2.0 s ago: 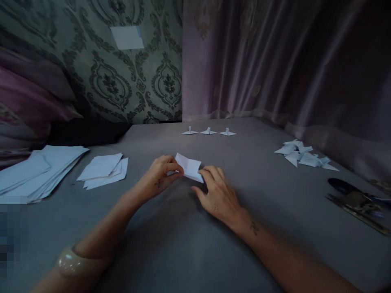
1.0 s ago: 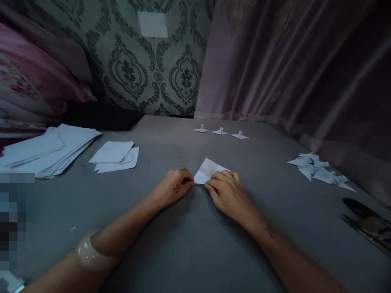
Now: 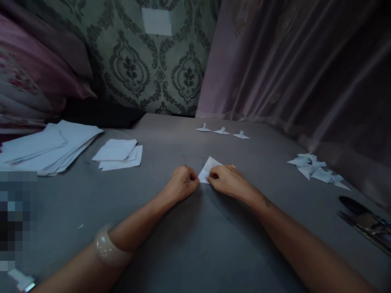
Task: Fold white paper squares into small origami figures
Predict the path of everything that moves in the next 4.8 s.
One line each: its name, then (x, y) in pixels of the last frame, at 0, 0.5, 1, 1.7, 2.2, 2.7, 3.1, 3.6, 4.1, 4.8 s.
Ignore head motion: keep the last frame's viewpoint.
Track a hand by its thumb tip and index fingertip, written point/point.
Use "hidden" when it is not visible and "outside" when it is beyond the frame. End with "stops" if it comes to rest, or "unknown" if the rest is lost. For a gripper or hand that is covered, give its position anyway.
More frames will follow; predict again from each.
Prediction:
left hand: (197, 179)/(198, 183) (197, 179)/(196, 183) (190, 177)/(194, 176) (201, 187)/(211, 189) (204, 188)/(214, 186) (197, 188)/(213, 188) (192, 182)/(199, 183) (199, 179)/(199, 181) (199, 176)/(198, 179) (198, 185)/(207, 184)
right hand: (209, 177)/(212, 183) (208, 179)/(211, 182) (208, 179)/(210, 181) (209, 174)/(208, 175) (224, 186)/(216, 181) (222, 191)/(211, 183) (222, 194)/(210, 187) (221, 194)/(209, 189) (210, 196)/(206, 191) (209, 199)/(204, 186)

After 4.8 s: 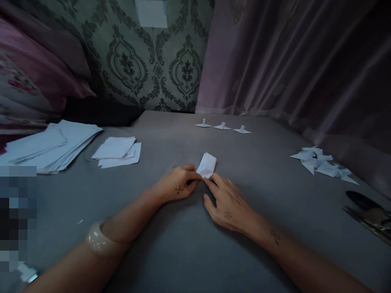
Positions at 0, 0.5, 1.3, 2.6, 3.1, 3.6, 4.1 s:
left hand: (196, 181)/(205, 180) (194, 183)/(203, 182) (186, 163)/(192, 161) (200, 181)/(200, 183) (208, 184)/(206, 188) (211, 181)/(210, 186) (212, 180)/(208, 186)
right hand: (206, 195)/(202, 182) (219, 191)/(211, 187) (213, 179)/(205, 172) (221, 192)/(208, 185) (224, 195)/(213, 189) (220, 188)/(216, 188) (221, 186)/(218, 187)

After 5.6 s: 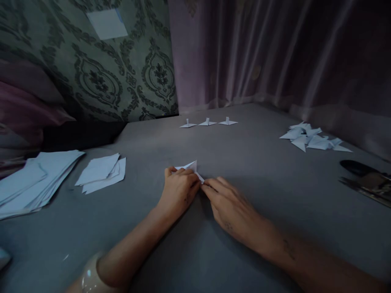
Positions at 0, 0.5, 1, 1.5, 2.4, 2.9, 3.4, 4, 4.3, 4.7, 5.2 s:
white origami paper: (188, 173) (188, 173) (188, 172) (190, 172) (191, 171) (190, 172) (198, 169) (201, 171) (199, 170) (196, 170) (195, 170)
left hand: (200, 182)/(198, 188) (193, 186)/(194, 181) (182, 180)/(185, 184) (191, 178)/(186, 181) (183, 177)/(186, 177) (178, 179)/(182, 180) (178, 182)/(188, 179) (191, 185)/(190, 185) (189, 182)/(190, 185) (188, 180)/(188, 183) (186, 178)/(186, 181)
right hand: (216, 199)/(202, 195) (211, 200)/(200, 194) (210, 200)/(199, 194) (208, 200)/(199, 191) (195, 195)/(192, 182) (208, 192)/(209, 198) (204, 183)/(203, 188) (202, 185)/(204, 189) (199, 180)/(203, 186) (199, 179)/(202, 181) (202, 179)/(203, 178)

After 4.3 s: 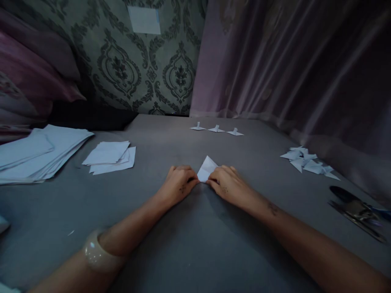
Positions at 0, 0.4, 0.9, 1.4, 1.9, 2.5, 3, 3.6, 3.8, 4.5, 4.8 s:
left hand: (198, 181)/(198, 184) (197, 178)/(196, 182) (194, 177)/(193, 180) (195, 177)/(196, 178) (196, 178)/(195, 180) (197, 187)/(204, 187) (198, 188)/(209, 182) (194, 189)/(211, 183) (193, 189)/(210, 187) (189, 187)/(203, 190) (184, 186)/(197, 190)
right hand: (209, 181)/(211, 186) (209, 180)/(210, 182) (211, 180)/(211, 180) (211, 180)/(209, 180) (211, 180)/(210, 181) (208, 172)/(207, 175) (223, 184)/(214, 181) (220, 191)/(209, 182) (218, 194)/(209, 184) (212, 195)/(205, 184) (210, 197)/(202, 182)

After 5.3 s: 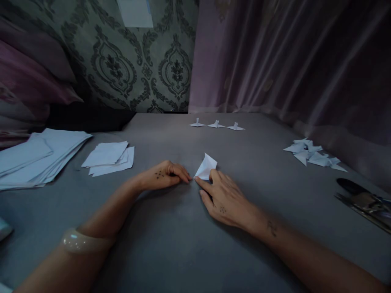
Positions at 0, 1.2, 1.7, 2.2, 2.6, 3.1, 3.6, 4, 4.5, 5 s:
white origami paper: (206, 168) (201, 171) (198, 169) stops
left hand: (184, 181)/(192, 185) (193, 178)/(199, 177) (199, 184)/(203, 182) (206, 179)/(202, 184) (207, 177)/(202, 181) (205, 177)/(203, 181) stops
right hand: (203, 192)/(195, 180) (215, 168)/(206, 168) (218, 187)/(210, 188) (214, 181)/(211, 185) (215, 179)/(213, 182) (227, 192)/(213, 190) (227, 192)/(212, 187) (228, 188)/(214, 185) (221, 191)/(210, 191) (215, 193)/(208, 189)

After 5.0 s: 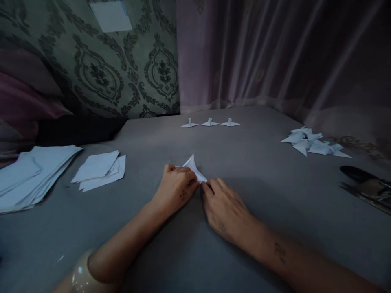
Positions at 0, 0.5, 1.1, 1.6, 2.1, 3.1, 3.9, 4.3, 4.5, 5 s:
white origami paper: (192, 170) (193, 172) (191, 172) (194, 172) (208, 170) (205, 172) (201, 172) (200, 172) (201, 172) (208, 170)
left hand: (198, 182)/(194, 184) (189, 179)/(188, 182) (183, 179)/(188, 172) (191, 178)/(190, 177) (193, 184)/(197, 178) (192, 182)/(193, 185) (190, 180)/(189, 182) (184, 180)/(192, 179) (192, 190)/(204, 187) (195, 192)/(204, 188)
right hand: (209, 197)/(203, 192) (205, 195)/(201, 191) (199, 196)/(196, 186) (201, 195)/(202, 192) (212, 186)/(208, 190) (204, 181)/(206, 186) (205, 178)/(204, 181) (206, 180)/(204, 181) (206, 180)/(204, 182) (224, 174)/(221, 180)

